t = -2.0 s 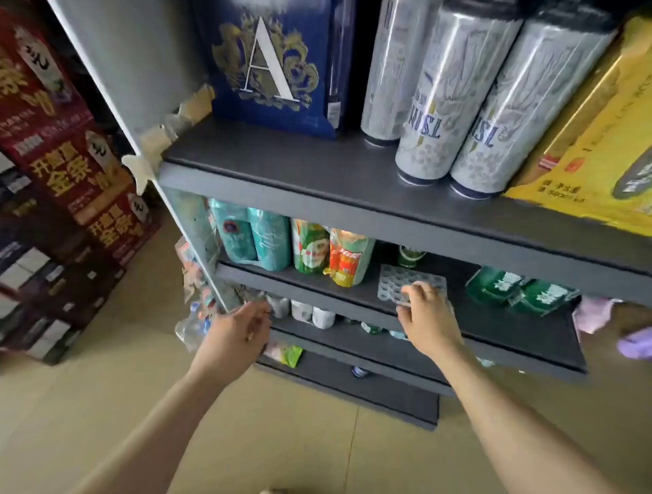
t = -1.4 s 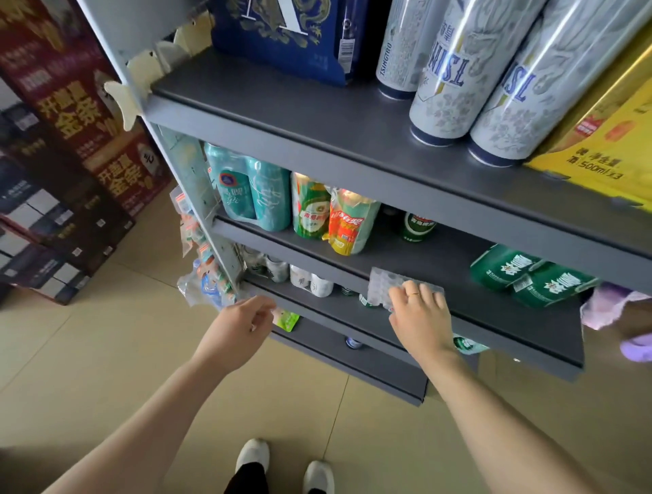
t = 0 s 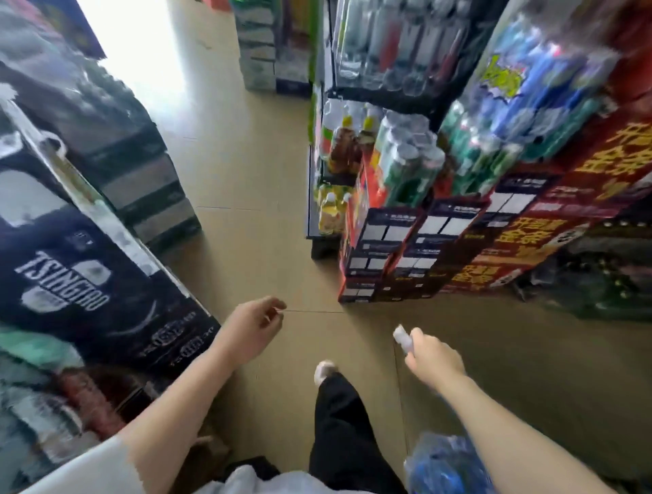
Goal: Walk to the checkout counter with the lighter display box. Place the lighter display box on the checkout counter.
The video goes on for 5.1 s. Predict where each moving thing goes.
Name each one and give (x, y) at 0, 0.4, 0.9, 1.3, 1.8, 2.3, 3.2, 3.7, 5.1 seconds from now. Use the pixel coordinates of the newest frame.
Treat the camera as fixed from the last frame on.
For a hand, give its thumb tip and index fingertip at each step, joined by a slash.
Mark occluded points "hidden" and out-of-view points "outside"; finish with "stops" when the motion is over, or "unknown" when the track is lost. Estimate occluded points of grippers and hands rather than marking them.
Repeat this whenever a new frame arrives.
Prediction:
clear plastic lighter display tray: (403, 339) (313, 179) (246, 89) (236, 47) outside outside outside outside outside
left hand: (280, 312)/(286, 305) (230, 200)/(231, 202) (171, 94)/(173, 96) (171, 31)/(173, 35) (123, 8)/(124, 13) outside outside outside outside
right hand: (414, 350)/(415, 348) (320, 184)/(324, 182) (253, 93)/(254, 89) (240, 49)/(243, 47) outside outside outside outside outside

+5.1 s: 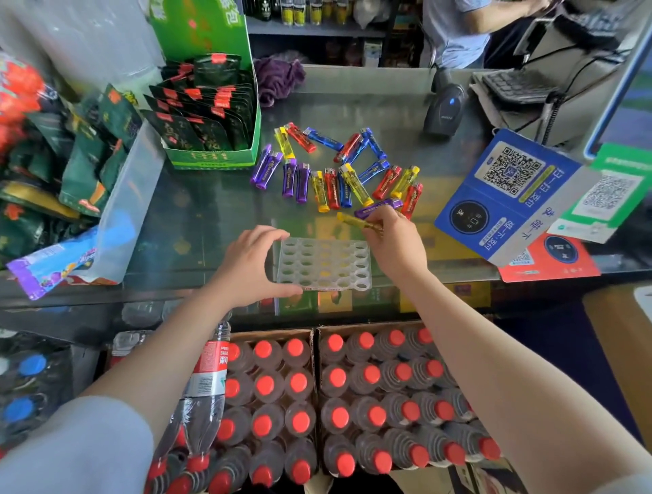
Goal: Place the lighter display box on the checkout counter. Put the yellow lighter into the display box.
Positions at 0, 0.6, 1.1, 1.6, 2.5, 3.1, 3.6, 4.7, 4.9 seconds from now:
clear plastic lighter display tray: (323, 264) (319, 262) (313, 264) (322, 256) (328, 249) (324, 255) (326, 252) (290, 238) (290, 238)
yellow lighter: (357, 221) (307, 218) (284, 225) (284, 225) (234, 198) stops
yellow lighter: (356, 184) (356, 184) (356, 184) (356, 184) (351, 179) (295, 231) (287, 229) (234, 210) (234, 210)
yellow lighter: (320, 190) (320, 190) (320, 190) (320, 190) (320, 190) (320, 190) (320, 190) (314, 179) (303, 175)
left hand: (304, 288)/(290, 233) (302, 294)/(289, 232) (298, 293)/(284, 238) (303, 289)/(286, 234) (305, 278)/(284, 226) (305, 282)/(287, 227) (305, 281)/(291, 219) (265, 270)/(252, 222) (266, 267)/(253, 221)
right hand: (366, 226)/(371, 218) (313, 217)/(313, 210) (290, 224)/(288, 212) (289, 232)/(290, 215) (335, 199)/(342, 198) (290, 241)/(303, 239) (289, 239)/(304, 238) (325, 198)/(325, 199) (296, 189)/(297, 188)

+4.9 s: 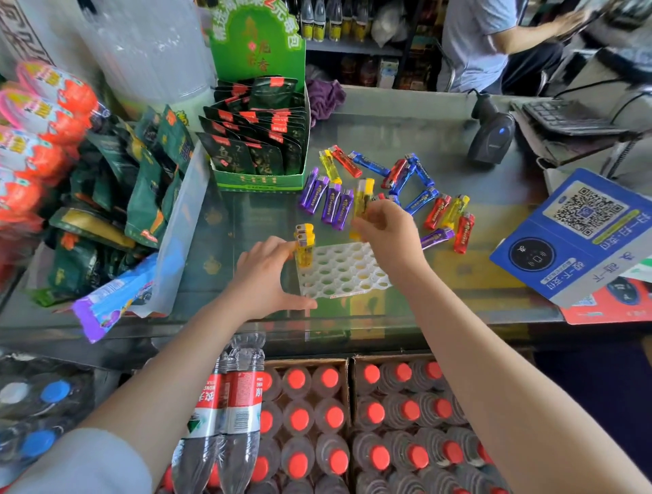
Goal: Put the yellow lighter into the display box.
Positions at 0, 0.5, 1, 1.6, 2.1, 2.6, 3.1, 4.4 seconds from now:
clear plastic lighter display tray: (343, 270) (350, 273) (350, 273) (378, 279) (385, 276) (384, 278) (379, 279) (389, 275)
yellow lighter: (362, 206) (313, 261) (313, 256) (349, 263) stops
yellow lighter: (453, 212) (453, 212) (453, 212) (453, 212) (445, 200) (405, 258) (389, 249) (358, 265)
left hand: (319, 301)/(302, 249) (321, 303)/(306, 247) (320, 302)/(310, 250) (352, 310)/(339, 259) (357, 306)/(345, 256) (359, 305)/(346, 256) (367, 311)/(339, 250) (352, 306)/(337, 248)
right hand: (355, 220)/(357, 219) (310, 274)/(314, 266) (310, 268)/(323, 263) (461, 224)/(456, 217) (441, 216)/(447, 222) (423, 272)/(425, 264) (398, 264)/(402, 244) (347, 281)/(355, 271)

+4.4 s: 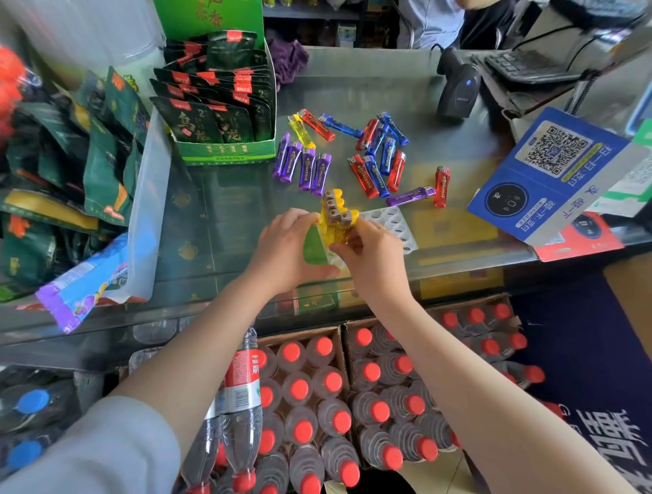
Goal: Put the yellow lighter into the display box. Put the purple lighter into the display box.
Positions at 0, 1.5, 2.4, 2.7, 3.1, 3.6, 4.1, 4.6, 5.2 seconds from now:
clear plastic lighter display tray: (375, 234) (330, 233) (322, 214) (310, 221) (328, 215) (331, 222) (361, 232) (368, 235) (362, 242)
yellow lighter: (343, 227) (308, 228) stops
yellow lighter: (302, 131) (302, 131) (294, 109) (325, 185) (303, 218) (350, 247) stops
purple lighter: (411, 197) (411, 197) (411, 197) (411, 197) (411, 197) (411, 197) (417, 189) (409, 183) (352, 187)
left hand: (342, 269)/(320, 213) (312, 262)/(293, 218) (300, 244)/(277, 195) (297, 244)/(276, 193) (300, 247)/(281, 197) (307, 253)/(287, 203) (335, 264)/(315, 214) (345, 263)/(318, 214) (344, 265)/(318, 214)
right hand: (334, 244)/(342, 233) (322, 196)/(336, 208) (301, 133)/(302, 136) (313, 214)/(323, 214) (294, 239)/(309, 238) (329, 228)/(333, 219) (405, 201)/(402, 206) (399, 196)/(395, 196) (339, 208)/(343, 202)

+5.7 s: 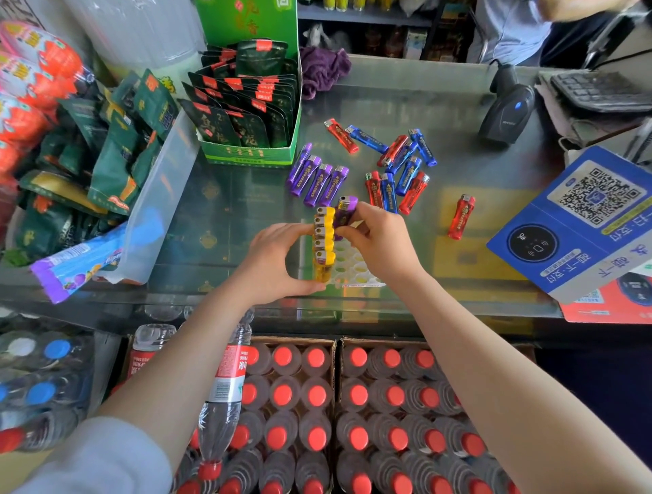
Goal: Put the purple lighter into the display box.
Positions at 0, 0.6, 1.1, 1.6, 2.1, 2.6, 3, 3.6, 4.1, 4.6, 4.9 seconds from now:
clear plastic lighter display tray: (354, 265) (352, 267) (349, 262) (351, 265) (348, 277) (346, 278) (356, 268) (338, 270) (321, 265) (312, 273) (311, 274)
purple lighter: (344, 212) (340, 221) (263, 212) stops
purple lighter: (332, 186) (332, 186) (332, 186) (332, 186) (332, 186) (332, 186) (332, 186) (332, 186) (332, 184) (305, 230) (292, 236)
red lighter: (374, 190) (374, 190) (373, 187) (359, 199) (339, 237) (339, 235) (404, 211) (401, 216) stops
left hand: (328, 284)/(318, 225) (326, 289)/(315, 229) (313, 289)/(305, 229) (314, 291)/(306, 231) (321, 298)/(310, 235) (322, 297)/(310, 236) (320, 296)/(312, 237) (300, 297)/(294, 242) (282, 290)/(281, 237) stops
right hand: (341, 225)/(346, 225) (341, 234)/(342, 225) (376, 199)/(383, 194) (355, 215)/(357, 208) (337, 253)/(338, 243) (334, 253)/(342, 247) (396, 226)/(393, 222) (338, 194)/(344, 207) (333, 197)/(334, 199) (305, 247)/(313, 244) (301, 247)/(314, 242)

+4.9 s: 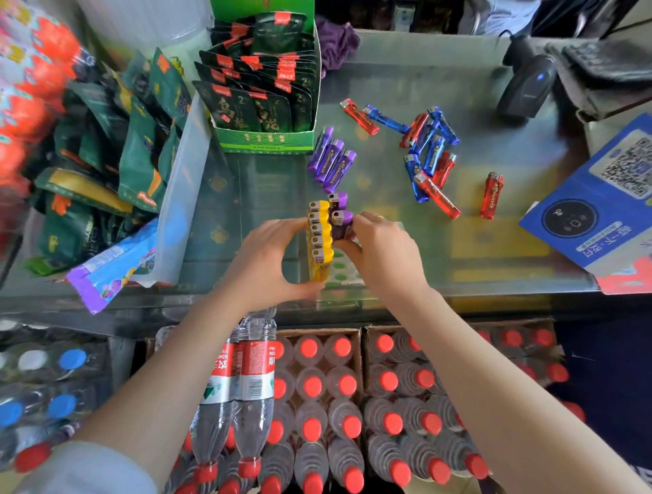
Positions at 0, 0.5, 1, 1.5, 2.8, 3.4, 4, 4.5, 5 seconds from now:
clear plastic lighter display tray: (351, 263) (355, 262) (355, 254) (356, 251) (349, 254) (349, 240) (350, 240) (351, 248) (352, 248)
purple lighter: (339, 225) (339, 226) (328, 202) stops
purple lighter: (339, 170) (339, 170) (340, 168) (361, 176) (336, 235) (331, 221) stops
purple lighter: (329, 160) (329, 160) (329, 160) (329, 160) (329, 160) (332, 158) (364, 176) (346, 227) (341, 229)
left hand: (327, 282)/(318, 224) (327, 281)/(316, 225) (318, 277)/(311, 224) (321, 275)/(311, 222) (320, 277)/(308, 223) (316, 267)/(307, 217) (317, 266)/(306, 214) (322, 273)/(310, 216) (322, 274)/(309, 215)
right hand: (336, 235)/(348, 230) (343, 240)/(347, 230) (347, 184)/(328, 170) (380, 189)/(376, 173) (341, 247)/(346, 237) (333, 161)/(327, 160) (367, 193)/(358, 175) (339, 244)/(349, 237) (331, 247)/(345, 245)

